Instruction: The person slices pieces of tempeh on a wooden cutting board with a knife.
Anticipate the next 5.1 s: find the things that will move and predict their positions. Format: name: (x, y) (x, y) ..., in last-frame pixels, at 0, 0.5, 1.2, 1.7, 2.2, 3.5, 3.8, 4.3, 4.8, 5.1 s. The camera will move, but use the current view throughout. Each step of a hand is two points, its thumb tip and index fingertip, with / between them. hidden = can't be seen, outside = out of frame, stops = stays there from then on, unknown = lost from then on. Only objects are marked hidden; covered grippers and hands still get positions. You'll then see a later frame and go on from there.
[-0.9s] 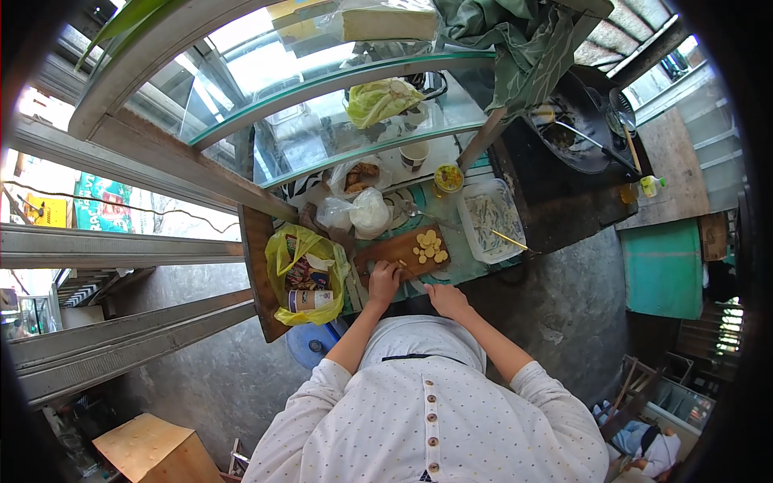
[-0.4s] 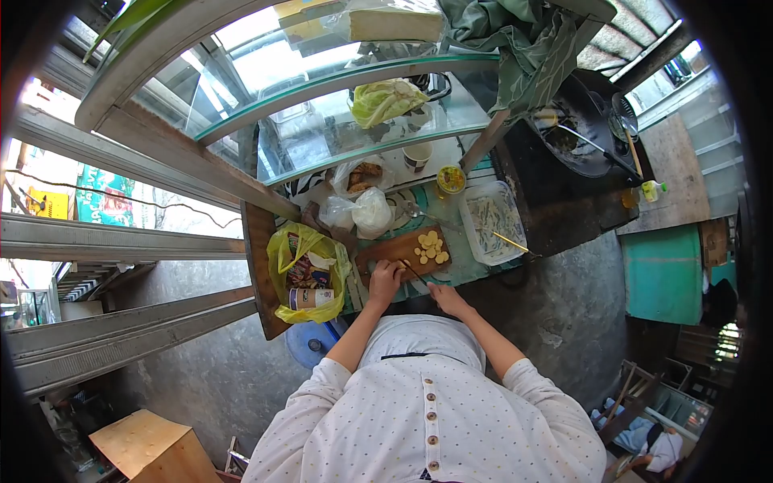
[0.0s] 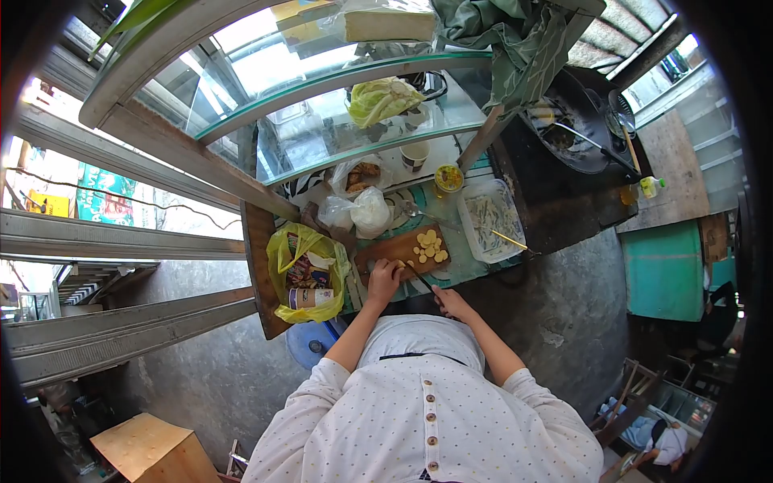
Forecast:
round tempeh slice: hidden hidden hidden hidden (401, 261) (404, 262) (408, 265) (420, 254) stops

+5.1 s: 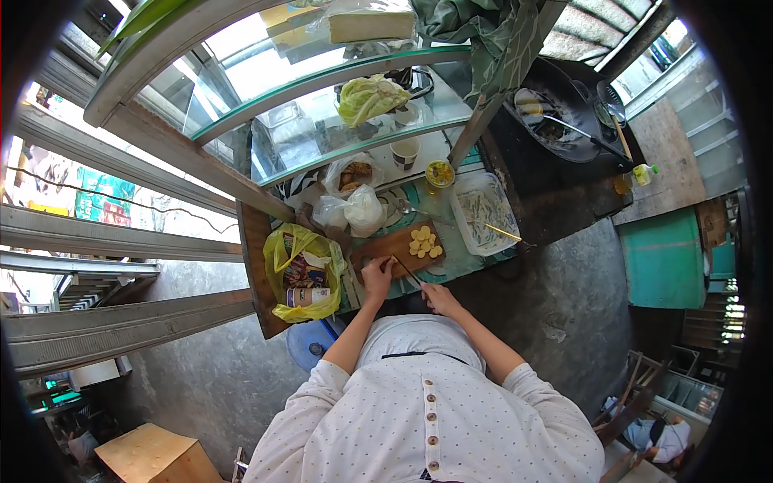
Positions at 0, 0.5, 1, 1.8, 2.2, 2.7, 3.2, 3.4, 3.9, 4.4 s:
kitchen knife: (412, 278) (412, 279) (410, 278) (408, 277) (410, 278) (414, 277) (432, 264) (439, 270) (453, 268) (419, 279)
small tempeh piece: (393, 260) (393, 259) (392, 258) (392, 258) (391, 258) (397, 260) (419, 246) stops
left hand: (392, 260)/(389, 256) (391, 260)/(387, 257) (390, 266)/(386, 258) (387, 264)/(386, 259) (390, 263)/(387, 259) (391, 260)/(387, 258) (420, 253)/(415, 245) (426, 250)/(421, 243) (419, 252)/(416, 241) (392, 263)/(388, 267)
right hand: (422, 282)/(425, 299) (420, 285)/(425, 287) (418, 284)/(424, 288) (416, 283)/(423, 288) (417, 279)/(422, 288) (424, 281)/(427, 291) (442, 270)/(441, 290) (440, 274)/(443, 286) (454, 277)/(456, 281) (425, 281)/(431, 278)

